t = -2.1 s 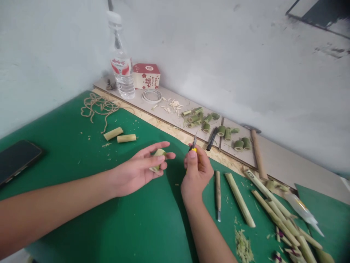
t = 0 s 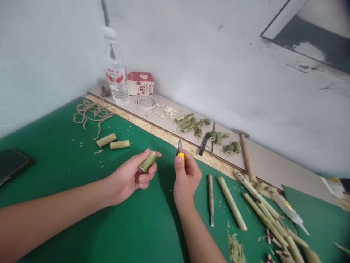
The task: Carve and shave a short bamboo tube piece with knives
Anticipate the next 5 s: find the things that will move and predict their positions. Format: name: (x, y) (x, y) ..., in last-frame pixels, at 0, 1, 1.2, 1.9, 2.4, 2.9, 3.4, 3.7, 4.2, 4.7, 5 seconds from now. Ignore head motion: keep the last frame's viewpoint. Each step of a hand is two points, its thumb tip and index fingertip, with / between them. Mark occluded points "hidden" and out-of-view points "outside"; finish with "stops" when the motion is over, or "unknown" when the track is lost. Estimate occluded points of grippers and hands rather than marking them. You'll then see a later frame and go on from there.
short green bamboo tube: (148, 161) (149, 150) (147, 150) (148, 150) (146, 151) (146, 149) (147, 149) (147, 150) (144, 154) (145, 149) (145, 150)
yellow utility knife: (180, 156) (160, 167) (161, 166) (162, 165) (162, 163) (160, 165) (161, 165) (162, 164) (163, 164) (169, 160) (169, 160)
left hand: (153, 148)/(160, 157) (159, 163)/(158, 142) (160, 163)/(157, 143) (161, 163)/(154, 149) (157, 157)/(150, 157) (159, 158)/(155, 147) (161, 160)/(153, 155) (161, 160)/(151, 158) (161, 158)/(150, 159) (157, 151)/(153, 151) (150, 153)/(151, 151)
right hand: (177, 155)/(175, 153) (151, 167)/(150, 163) (152, 167)/(150, 162) (154, 165)/(152, 160) (155, 163)/(155, 157) (152, 165)/(150, 160) (153, 165)/(152, 160) (154, 164)/(153, 159) (155, 164)/(154, 158) (161, 160)/(161, 156) (162, 159)/(161, 157)

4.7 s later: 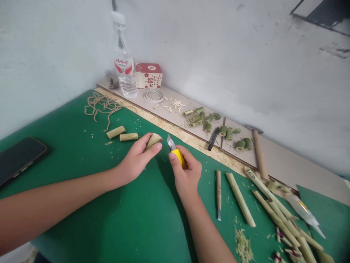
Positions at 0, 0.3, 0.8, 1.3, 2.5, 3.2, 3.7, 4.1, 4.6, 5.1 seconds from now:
short green bamboo tube: (154, 141) (153, 142) (152, 142) (153, 144) (147, 141) (152, 142) (154, 144) (154, 145) stops
yellow utility knife: (177, 153) (177, 153) (174, 154) (176, 154) (176, 154) (172, 157) (169, 159) (169, 160) (170, 159) (170, 157)
left hand: (166, 144)/(161, 144) (158, 145)/(159, 144) (160, 150)/(160, 142) (162, 149)/(162, 145) (163, 148)/(156, 137) (170, 158)/(161, 139) (170, 156)/(164, 143) (172, 160)/(163, 145) (172, 159)/(161, 149) (170, 151)/(156, 154)
right hand: (169, 153)/(169, 149) (170, 152)/(169, 150) (166, 153)/(166, 149) (169, 153)/(169, 149) (168, 152)/(169, 149) (163, 157)/(162, 152) (159, 159)/(158, 155) (159, 160)/(158, 157) (161, 159)/(159, 155) (162, 157)/(163, 151)

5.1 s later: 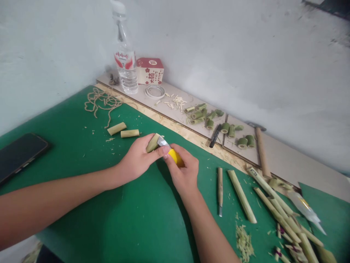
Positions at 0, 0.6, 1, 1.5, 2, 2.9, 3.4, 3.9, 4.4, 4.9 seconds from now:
short green bamboo tube: (153, 142) (154, 142) (156, 142) (156, 142) (160, 137) (161, 138) (159, 137) stops
left hand: (172, 148)/(157, 150) (169, 148)/(161, 147) (166, 141)/(163, 148) (157, 147)/(161, 143) (170, 143)/(162, 136) (161, 132)/(161, 144) (158, 147)/(162, 141) (160, 146)/(159, 145) (161, 148)/(160, 145) (161, 143)/(157, 146)
right hand: (164, 153)/(164, 148) (170, 150)/(170, 145) stops

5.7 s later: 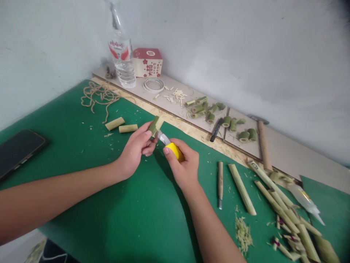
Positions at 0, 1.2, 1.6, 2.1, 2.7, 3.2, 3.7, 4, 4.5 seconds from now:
short green bamboo tube: (155, 127) (159, 130) (158, 127) (158, 128) (160, 131) (159, 130) (159, 128) (165, 142) (160, 130)
yellow utility knife: (172, 148) (172, 150) (168, 151) (168, 152) (173, 149) (168, 152) (168, 151) (183, 143) (172, 151)
left hand: (156, 130)/(160, 130) (156, 130)/(165, 126) (155, 128)/(162, 125) (155, 128)/(162, 125) (154, 130)/(164, 126) (154, 128)/(163, 125) (153, 127)/(163, 125) (159, 139)/(170, 136) (155, 129)/(164, 128)
right hand: (163, 147)/(163, 143) (163, 148)/(162, 145) (159, 152)/(158, 149) (159, 153)/(158, 148) (164, 149)/(163, 144) (159, 152)/(158, 149) (159, 152)/(159, 147) (179, 139)/(178, 138) (163, 150)/(162, 147)

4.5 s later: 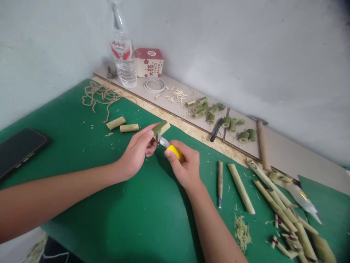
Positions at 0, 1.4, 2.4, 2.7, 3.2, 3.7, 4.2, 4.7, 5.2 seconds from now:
short green bamboo tube: (161, 129) (160, 128) (159, 130) (161, 130) (163, 129) (162, 130) (163, 129) (166, 138) (163, 130)
yellow utility knife: (173, 150) (170, 151) (177, 147) (170, 151) (172, 151) (176, 148) (172, 151) (179, 145) (175, 150)
left hand: (157, 129)/(165, 128) (155, 130)/(161, 121) (155, 129)/(163, 125) (156, 130)/(163, 125) (156, 129)/(166, 125) (158, 127)/(166, 124) (158, 130)/(167, 124) (160, 136)/(172, 132) (159, 130)/(167, 126)
right hand: (164, 149)/(163, 146) (162, 151)/(161, 147) (170, 145)/(170, 142) (161, 151)/(161, 148) (164, 148)/(165, 144) (169, 147)/(169, 143) (163, 151)/(162, 149) (176, 140)/(176, 138) (167, 149)/(166, 148)

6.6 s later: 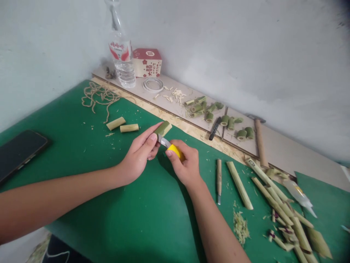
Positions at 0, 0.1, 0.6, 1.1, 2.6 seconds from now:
short green bamboo tube: (162, 130) (163, 130) (172, 150) (159, 133) (158, 134)
yellow utility knife: (174, 150) (174, 150) (185, 142) (185, 142) (183, 143)
left hand: (160, 132)/(167, 124) (159, 132)/(167, 124) (166, 146)/(178, 141) (156, 137)/(163, 132) (161, 137)/(163, 140)
right hand: (166, 149)/(164, 148) (165, 150)/(164, 148) (181, 138)/(180, 138) (179, 139)/(178, 139) (175, 140)/(175, 139)

